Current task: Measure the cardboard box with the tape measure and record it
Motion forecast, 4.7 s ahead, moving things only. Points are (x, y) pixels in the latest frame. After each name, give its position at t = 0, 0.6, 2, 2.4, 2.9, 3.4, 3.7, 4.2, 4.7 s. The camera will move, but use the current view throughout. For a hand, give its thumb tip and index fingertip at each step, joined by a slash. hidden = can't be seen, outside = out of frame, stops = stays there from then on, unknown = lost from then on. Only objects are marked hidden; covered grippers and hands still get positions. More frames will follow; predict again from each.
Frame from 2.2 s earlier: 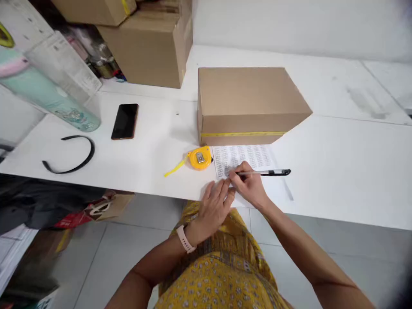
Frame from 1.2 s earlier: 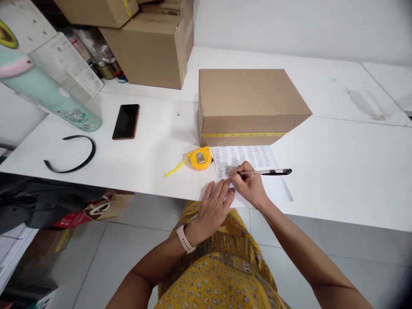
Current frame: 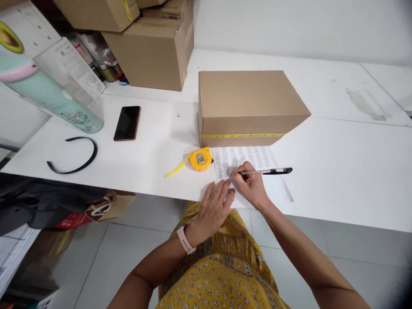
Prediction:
black and clear pen: (263, 172) (263, 171) (264, 170) (264, 170) (296, 180) (324, 181) stops
yellow tape measure: (200, 159) (200, 159) (200, 159) (200, 159) (200, 159) (203, 158) (242, 174) (191, 77) (179, 87)
right hand: (233, 172)/(240, 178) (234, 171)/(241, 177) (235, 172)/(242, 176) (236, 171)/(242, 176) (264, 160)/(265, 161) (307, 166)/(300, 153) (272, 163)/(250, 165) (335, 62)/(334, 77) (287, 87)/(289, 95)

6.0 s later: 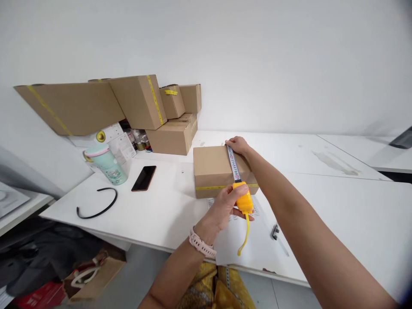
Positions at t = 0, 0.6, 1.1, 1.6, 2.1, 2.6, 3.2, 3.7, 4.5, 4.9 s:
yellow tape measure: (243, 197) (254, 200) (250, 201) (194, 200) (189, 176) (190, 164) (237, 211) (233, 215) (233, 214) (232, 220)
oblong cardboard box with yellow tape: (220, 170) (220, 170) (220, 170) (220, 170) (228, 166) (227, 157) stops
left hand: (251, 184)/(247, 191) (264, 188)/(255, 193) (259, 190)/(254, 194) (201, 198)/(194, 191) (195, 172)/(191, 168) (198, 161)/(192, 158) (247, 210)/(238, 202) (245, 214)/(237, 207) (242, 217)/(236, 207) (243, 227)/(236, 211)
right hand: (226, 142)/(228, 147) (234, 146)/(231, 151) (229, 134)/(230, 141) (274, 168)/(266, 162) (249, 167)/(258, 146) (246, 139)/(247, 142) (244, 136)/(236, 126) (244, 136)/(233, 137) stops

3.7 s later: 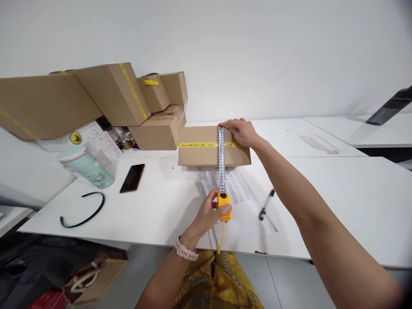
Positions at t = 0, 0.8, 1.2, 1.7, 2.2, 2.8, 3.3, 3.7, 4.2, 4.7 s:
black and clear pen: (267, 204) (267, 204) (267, 204) (267, 204) (267, 204) (265, 203) (289, 225) (246, 210) (246, 196) (245, 200)
yellow tape measure: (224, 206) (224, 206) (223, 212) (227, 302) (221, 284) (192, 212) (188, 212) stops
oblong cardboard box with yellow tape: (214, 146) (214, 146) (214, 147) (216, 166) stops
left hand: (234, 205)/(227, 198) (231, 207)/(226, 198) (232, 217)/(226, 202) outside/(235, 281) outside/(218, 243) (193, 221)/(192, 201) (228, 245)/(225, 218) (232, 253)/(231, 224) stops
right hand: (230, 125)/(219, 127) (230, 126)/(219, 127) (231, 127)/(221, 126) (276, 190)/(261, 184) (271, 229)/(273, 240) (265, 191)/(275, 192) (274, 222)/(272, 211) (228, 199)/(225, 207) (223, 201)/(230, 207) (222, 202)/(228, 208)

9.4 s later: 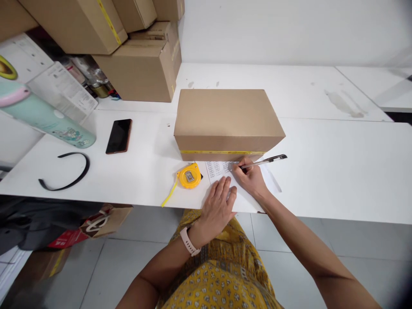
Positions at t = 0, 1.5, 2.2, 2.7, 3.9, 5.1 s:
black and clear pen: (261, 162) (301, 193) stops
yellow tape measure: (189, 176) (190, 176) (224, 193) (154, 98) (153, 105) (165, 134)
left hand: (235, 211)/(234, 187) (203, 191)/(196, 179) (237, 210)/(226, 173) (150, 79)/(160, 91) (149, 89)/(159, 101) (166, 144)/(182, 127)
right hand: (233, 165)/(238, 171) (296, 173)/(290, 158) (271, 204)/(248, 202) (291, 108)/(289, 118) (266, 117)/(265, 116) (296, 76)/(297, 83)

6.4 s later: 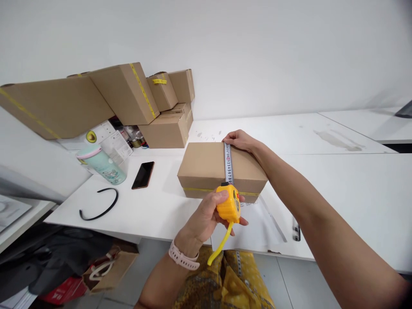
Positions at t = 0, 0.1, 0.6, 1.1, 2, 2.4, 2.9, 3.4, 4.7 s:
yellow tape measure: (228, 203) (222, 205) (176, 196) (185, 175) (240, 214) (237, 213) (235, 213) (234, 213) (232, 233)
oblong cardboard box with yellow tape: (221, 171) (221, 171) (223, 170) (227, 153) (227, 154) (227, 152) (227, 153) (227, 153) (220, 169)
left hand: (229, 191)/(239, 194) (223, 199)/(231, 196) (178, 194)/(178, 182) (194, 178)/(186, 163) (251, 221)/(240, 202) (245, 218)/(237, 203) (243, 218)/(236, 201) (242, 220)/(235, 202) (240, 250)/(233, 220)
right hand: (219, 141)/(225, 145) (224, 131)/(226, 138) (258, 177)/(256, 160) (250, 131)/(241, 132) (243, 132)/(228, 129) (243, 132)/(228, 129) (244, 132)/(228, 129) (244, 132)/(229, 130) (232, 177)/(238, 157)

